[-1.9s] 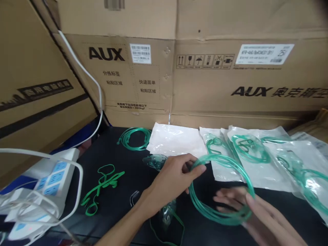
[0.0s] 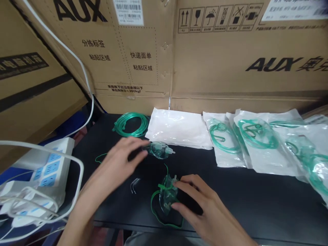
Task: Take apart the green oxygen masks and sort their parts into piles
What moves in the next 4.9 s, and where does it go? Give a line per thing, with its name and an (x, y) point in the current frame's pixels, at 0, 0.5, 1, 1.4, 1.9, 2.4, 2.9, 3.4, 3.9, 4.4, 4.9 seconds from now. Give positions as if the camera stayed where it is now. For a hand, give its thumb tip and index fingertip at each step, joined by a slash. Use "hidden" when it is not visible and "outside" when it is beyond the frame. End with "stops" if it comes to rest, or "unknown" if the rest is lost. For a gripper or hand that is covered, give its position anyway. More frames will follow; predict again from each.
clear green oxygen mask: (168, 194) (185, 188) (191, 190) (193, 188) (212, 174) (205, 172) (203, 168) (204, 175) (209, 170) stops
green elastic strap: (161, 207) (180, 191) (189, 183) (194, 174) (196, 183) (187, 166) (186, 179) (183, 167) (185, 183) (176, 180) (163, 161)
left hand: (147, 152)/(149, 144) (182, 179)/(178, 185) (190, 187)/(189, 190) (191, 182)/(192, 191) (186, 182)/(187, 175) (197, 188)/(198, 196) (184, 213)/(185, 222) (197, 190)/(197, 198) (188, 199)/(189, 206) (175, 182)/(166, 170) (156, 169)/(153, 171)
right hand: (176, 202)/(170, 186) (187, 199)/(183, 174) (197, 190)/(192, 177) (200, 190)/(193, 179) (216, 179)/(213, 168) (209, 186)/(208, 165) (206, 180)/(207, 162) (208, 187)/(207, 169) (209, 179)/(212, 164) (219, 195)/(214, 181) (222, 191)/(217, 184)

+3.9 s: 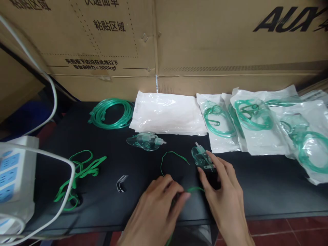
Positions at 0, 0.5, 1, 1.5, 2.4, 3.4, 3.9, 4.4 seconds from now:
clear green oxygen mask: (202, 158) (202, 158) (202, 158) (202, 158) (187, 167) (189, 181) (191, 186) (188, 185)
green elastic strap: (177, 176) (167, 173) (151, 156) (80, 167) (90, 166) stops
metal nose clip: (208, 167) (208, 168) (208, 168) (208, 168) hidden (182, 184) (184, 185) (183, 182)
left hand: (181, 192)/(182, 199) (167, 175)/(156, 163) (141, 168)/(138, 170) (69, 168)/(64, 155) (198, 195)/(195, 174) (180, 189)/(188, 180) (181, 186)/(178, 179) (181, 187)/(183, 191)
right hand: (203, 168)/(206, 152) (214, 186)/(210, 174) (218, 182)/(213, 177) (218, 173)/(217, 158) (199, 191)/(190, 171) (189, 187)/(186, 170) (189, 185)/(183, 175) (187, 189)/(179, 172)

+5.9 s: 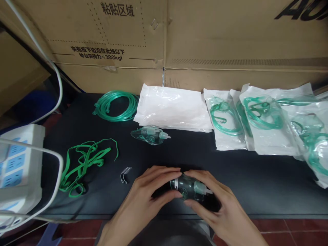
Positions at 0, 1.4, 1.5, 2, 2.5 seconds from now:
clear green oxygen mask: (192, 188) (185, 178) (185, 178) (186, 165) (168, 150)
metal nose clip: (176, 183) (128, 177) (126, 178) hidden hidden
left hand: (178, 193)/(185, 176) (132, 184)/(136, 166) (130, 184)/(135, 165) (146, 147)/(151, 133) (156, 155)/(164, 145)
right hand: (187, 197)/(184, 176) (187, 188)/(183, 170) (187, 187)/(183, 172) (185, 171)/(182, 159) (175, 157)/(169, 144)

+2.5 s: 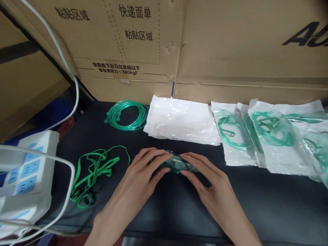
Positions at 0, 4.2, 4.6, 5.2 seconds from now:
clear green oxygen mask: (178, 163) (173, 148) stops
coiled green oxygen tube: hidden hidden (254, 204) (267, 214)
white and clear plastic pouch: (315, 149) (178, 119) (183, 120) (185, 120)
left hand: (166, 168)/(174, 158) (195, 127)/(199, 118) (210, 128)/(205, 113) (173, 123)/(174, 111)

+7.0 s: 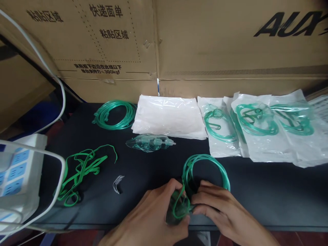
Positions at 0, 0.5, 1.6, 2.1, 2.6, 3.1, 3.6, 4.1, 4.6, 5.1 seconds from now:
coiled green oxygen tube: (206, 180) (207, 180) (220, 209) (208, 190) (195, 169) (112, 109) (114, 114) stops
clear green oxygen mask: (179, 207) (157, 196) (161, 182) (161, 182) (161, 182) (161, 182) (164, 186) (173, 185) (186, 178) (215, 177)
green elastic strap: (179, 202) (168, 183) (179, 181) (179, 181) (179, 181) (179, 181) (179, 181) (164, 212) (165, 216) (169, 187)
metal nose clip: hidden hidden (157, 192) (157, 192) (157, 192) (157, 192) (162, 188) (168, 182) hidden hidden
left hand: (185, 219)/(183, 204) (166, 206)/(166, 175) outside (188, 194)/(187, 172) (175, 180)/(176, 176) (95, 121)/(82, 113) (153, 199)/(154, 182) (160, 177)/(175, 177) (179, 191)/(178, 198) (165, 177)/(167, 179)
right hand: (193, 212)/(191, 217) (198, 200)/(190, 193) unknown

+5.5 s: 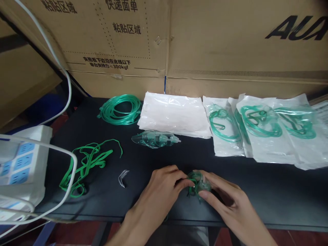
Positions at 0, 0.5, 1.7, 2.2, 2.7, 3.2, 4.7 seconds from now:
clear green oxygen mask: (200, 184) (227, 175) (185, 180) (183, 185) (186, 185) (184, 183) (190, 187)
green elastic strap: (191, 183) (162, 175) (95, 164) stops
metal nose clip: hidden hidden (179, 179) (177, 190) (183, 187) (180, 182) (169, 190)
left hand: (190, 181)/(193, 186) (163, 158)/(165, 162) (180, 183)/(188, 195) (177, 191)/(186, 182) (177, 183)/(177, 179) (176, 186)/(180, 188) (168, 194)/(175, 184)
right hand: (196, 190)/(191, 174) (232, 186)/(233, 169) (186, 184)/(180, 169) (183, 194)/(179, 172) (185, 183)/(179, 171) (184, 187)/(175, 170) (188, 191)/(182, 176)

